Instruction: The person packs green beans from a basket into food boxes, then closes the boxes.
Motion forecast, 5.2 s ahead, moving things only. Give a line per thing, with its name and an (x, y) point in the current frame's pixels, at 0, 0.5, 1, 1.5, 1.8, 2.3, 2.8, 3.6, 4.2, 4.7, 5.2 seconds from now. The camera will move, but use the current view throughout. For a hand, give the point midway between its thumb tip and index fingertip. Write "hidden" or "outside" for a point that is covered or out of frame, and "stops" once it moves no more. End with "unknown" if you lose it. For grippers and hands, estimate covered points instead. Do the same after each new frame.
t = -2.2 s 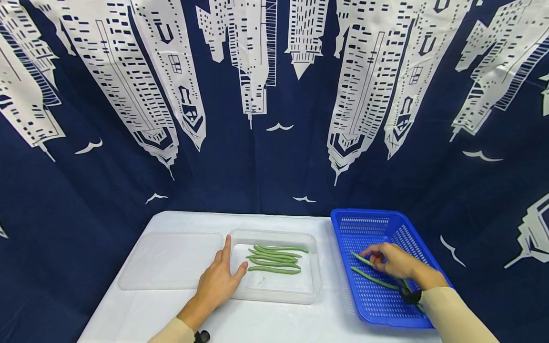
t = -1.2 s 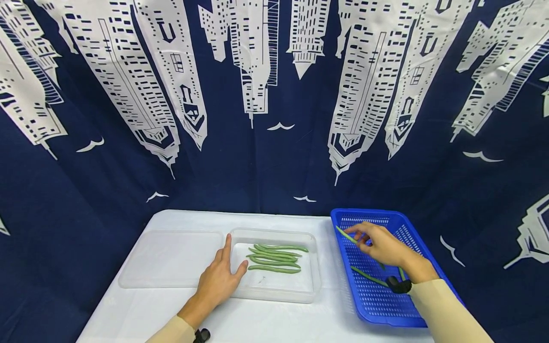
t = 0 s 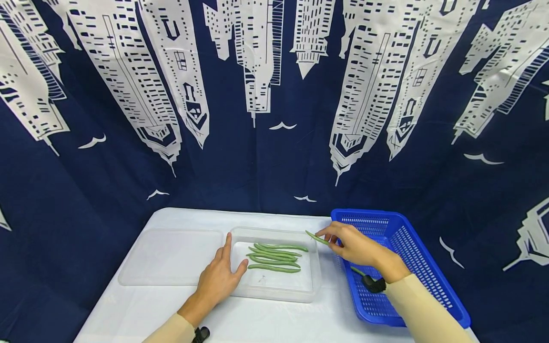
green bean: (331, 245) (319, 249) (306, 254) (290, 262) (282, 266) (276, 270) (276, 272) stops
right hand: (328, 240) (316, 245) (302, 253) (285, 261) (280, 264) (275, 266) (273, 267) (282, 259) (301, 255) (324, 250) (349, 248)

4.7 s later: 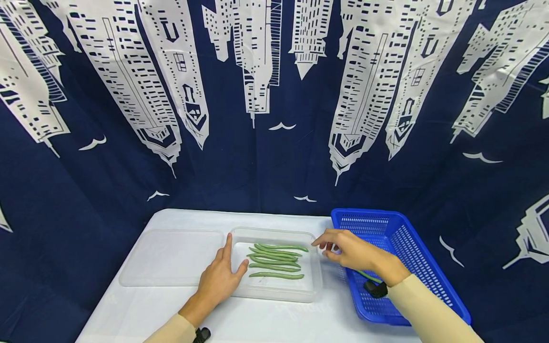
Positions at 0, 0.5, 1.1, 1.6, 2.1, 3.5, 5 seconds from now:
green bean: (371, 278) (371, 278) (371, 278) (371, 278) (377, 281) (373, 267) (347, 250)
right hand: (324, 249) (349, 248) (360, 262) (361, 271) (366, 273) (370, 261) (343, 244)

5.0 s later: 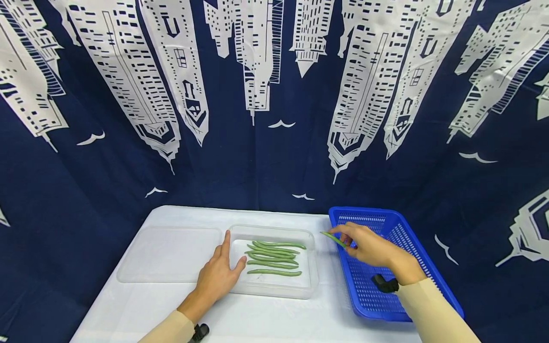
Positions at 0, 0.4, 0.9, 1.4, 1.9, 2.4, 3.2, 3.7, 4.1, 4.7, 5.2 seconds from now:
green bean: (346, 247) (332, 246) (314, 250) (293, 254) (279, 262) (276, 270) (277, 276) stops
right hand: (341, 242) (328, 241) (310, 245) (290, 252) (278, 260) (276, 267) (277, 265) (294, 254) (316, 248) (355, 249) (386, 257)

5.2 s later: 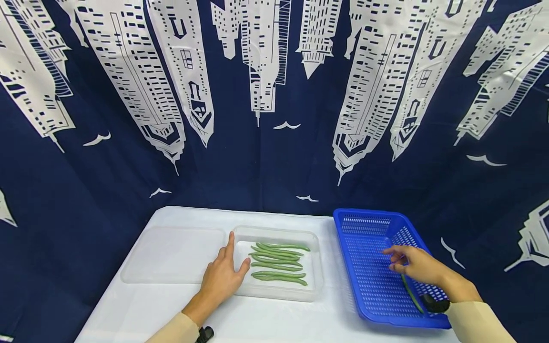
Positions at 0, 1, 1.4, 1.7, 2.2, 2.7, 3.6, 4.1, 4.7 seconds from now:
green bean: (407, 287) (400, 287) (396, 288) (392, 287) (387, 280) (382, 272) (368, 259) (360, 254) (349, 253)
right hand: (392, 260) (392, 275) (391, 276) (389, 276) (384, 271) (378, 267) (364, 254) (356, 251) (347, 252)

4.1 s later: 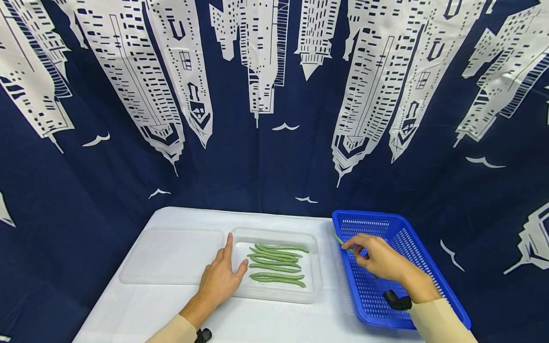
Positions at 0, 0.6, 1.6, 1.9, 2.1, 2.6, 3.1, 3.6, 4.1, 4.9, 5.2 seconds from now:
green bean: (358, 255) (347, 255) (323, 256) (314, 256) (308, 258) (292, 266) (279, 275) (275, 280) (275, 285) (265, 286) (265, 286)
right hand: (355, 253) (346, 254) (326, 258) (317, 259) (311, 261) (295, 269) (281, 276) (278, 280) (278, 282) (267, 270) (259, 265)

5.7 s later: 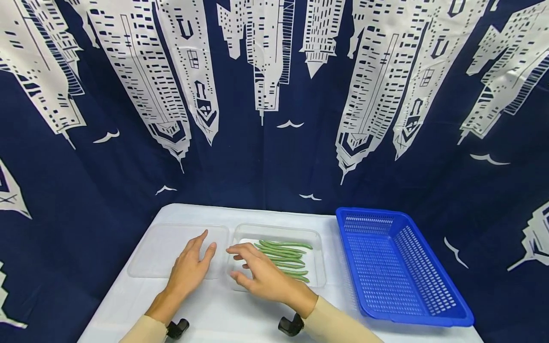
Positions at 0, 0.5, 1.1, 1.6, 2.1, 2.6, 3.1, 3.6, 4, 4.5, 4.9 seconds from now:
clear plastic lid: (178, 252) (178, 252) (178, 252) (178, 252) (181, 251) (177, 255) (172, 245) (170, 225) (190, 213) (214, 207) (231, 202)
left hand: (216, 236) (180, 242) (159, 243) (161, 241) (160, 241) (154, 242) (143, 237) (126, 223) (144, 215) (169, 207) (185, 205)
right hand: (234, 262) (214, 249) (199, 243) (203, 247) (208, 252) (204, 254) (206, 242) (224, 216) (246, 204) (270, 198) (287, 198)

